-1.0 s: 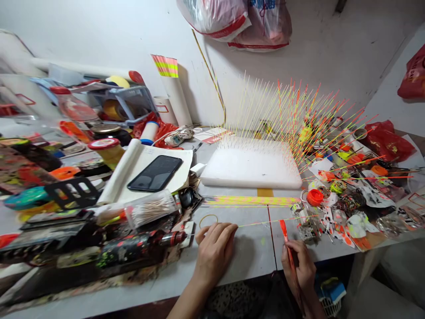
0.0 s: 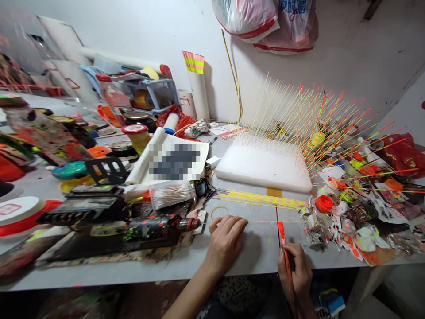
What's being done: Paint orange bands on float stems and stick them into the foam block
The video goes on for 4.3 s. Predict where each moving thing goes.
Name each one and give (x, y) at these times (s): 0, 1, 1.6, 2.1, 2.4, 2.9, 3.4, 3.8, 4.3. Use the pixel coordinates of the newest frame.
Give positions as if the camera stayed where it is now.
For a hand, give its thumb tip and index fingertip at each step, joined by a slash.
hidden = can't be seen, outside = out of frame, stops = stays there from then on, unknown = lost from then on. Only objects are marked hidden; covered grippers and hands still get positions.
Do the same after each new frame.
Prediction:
orange paintbrush: (288, 262) (276, 264) (263, 265) (264, 270) (255, 272) (251, 268) (249, 272) (235, 269) (237, 269)
thin yellow-banded float stem: (271, 222) (270, 223) (270, 224) (270, 223) (258, 224) stops
left hand: (242, 224)/(248, 224) (240, 226)/(248, 225) (241, 226)/(248, 227) (240, 227)/(247, 226) (222, 227)/(232, 225) (220, 229)/(230, 226) (219, 229)/(229, 227) stops
right hand: (284, 252)/(282, 249) (274, 256)/(271, 252) (261, 255)/(258, 251) (262, 263)/(259, 259) (252, 265)/(249, 261) (249, 256)/(247, 252) (246, 264)/(243, 259) (234, 260)/(231, 255) (237, 262)/(233, 257)

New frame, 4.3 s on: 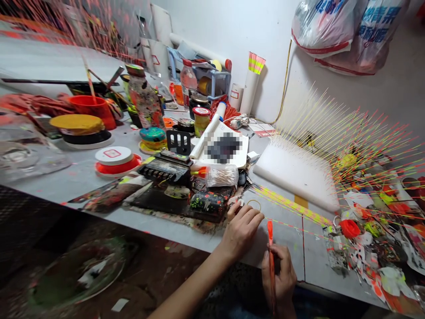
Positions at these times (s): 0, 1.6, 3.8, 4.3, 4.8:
orange paintbrush: (272, 261) (275, 274) hidden (334, 276) hidden
thin yellow-banded float stem: (292, 226) (332, 238) hidden hidden hidden
left hand: (258, 219)/(264, 220) (263, 213)/(267, 217) unknown
right hand: (271, 255)/(269, 249) (278, 278)/(275, 281) unknown

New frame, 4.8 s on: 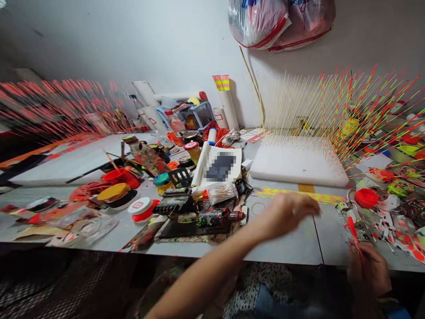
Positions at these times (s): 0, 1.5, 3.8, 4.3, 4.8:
thin yellow-banded float stem: hidden hidden (320, 231) (319, 232) (310, 220)
left hand: (307, 213)/(312, 216) (288, 193)/(289, 196) (291, 227)/(299, 226) (294, 228)/(299, 230) (283, 220)/(292, 223)

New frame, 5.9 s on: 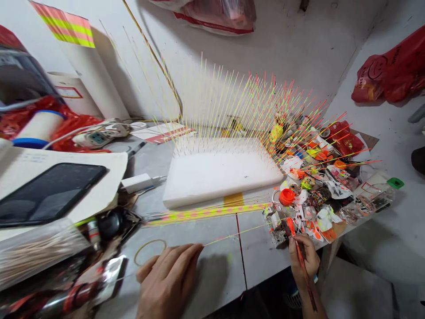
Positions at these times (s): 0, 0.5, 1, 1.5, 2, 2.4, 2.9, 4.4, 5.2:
orange paintbrush: (302, 262) (300, 261) (299, 261) (300, 261) (305, 260) (287, 273) (284, 269) (275, 273) (264, 278)
thin yellow-banded float stem: (229, 237) (229, 236) (230, 235) (230, 235) (229, 236) (221, 240) stops
left hand: (195, 253)/(202, 247) (194, 254)/(201, 246) (193, 253)/(201, 246) (193, 254)/(201, 246) (194, 253)/(202, 246) (174, 261)/(184, 255) (177, 260)/(184, 257) (177, 262)/(184, 258) (174, 263)/(185, 258)
right hand: (292, 241)/(293, 240) (291, 241)/(292, 240) (290, 241)/(290, 240) (290, 240)/(290, 238) (294, 241)/(296, 239) (280, 252)/(279, 250) (278, 248)/(277, 246) (269, 255)/(267, 252) (258, 262)/(256, 261)

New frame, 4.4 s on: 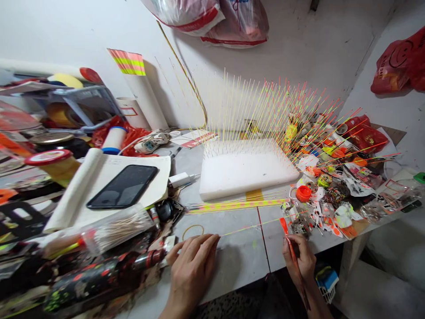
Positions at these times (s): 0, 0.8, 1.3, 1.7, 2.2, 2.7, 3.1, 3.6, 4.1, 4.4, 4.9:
orange paintbrush: (294, 259) (285, 261) (284, 260) (280, 265) (273, 266) (274, 268) (260, 272) (262, 270) (248, 277) (247, 276) (251, 278)
right hand: (288, 242)/(286, 240) (278, 248)/(277, 247) (278, 245)/(277, 244) (274, 254)/(271, 253) (267, 251)/(265, 249) (268, 256)/(265, 255) (256, 258)/(252, 259) (257, 258)/(254, 258) (245, 265)/(240, 265) (243, 263)/(239, 262) (246, 270)/(242, 269)

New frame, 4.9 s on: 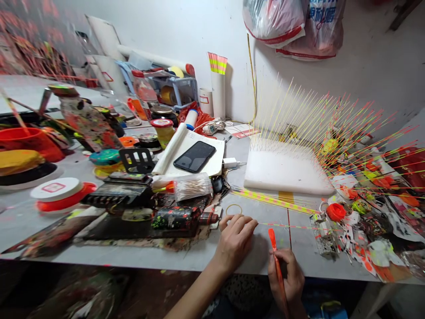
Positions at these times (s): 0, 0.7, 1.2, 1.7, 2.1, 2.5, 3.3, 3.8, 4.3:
orange paintbrush: (278, 269) (266, 268) (265, 266) (256, 271) (251, 266) (252, 265) (240, 273) (236, 268) (237, 267)
thin yellow-banded float stem: (281, 225) (273, 225) (272, 224) (271, 225) (271, 226) (271, 226) (267, 226) stops
left hand: (250, 225)/(258, 226) (237, 225)/(246, 224) (238, 224)/(246, 224) (234, 225)/(244, 224) (234, 225)/(242, 224) (234, 224)/(242, 224) (222, 226)/(233, 220) stops
right hand: (274, 259)/(272, 256) (262, 254)/(259, 251) (262, 252)/(259, 249) (253, 261)/(248, 258) (250, 253)/(246, 251) (250, 251)/(247, 249) (239, 262)/(232, 258) (237, 254)/(230, 251) (238, 258)/(231, 254)

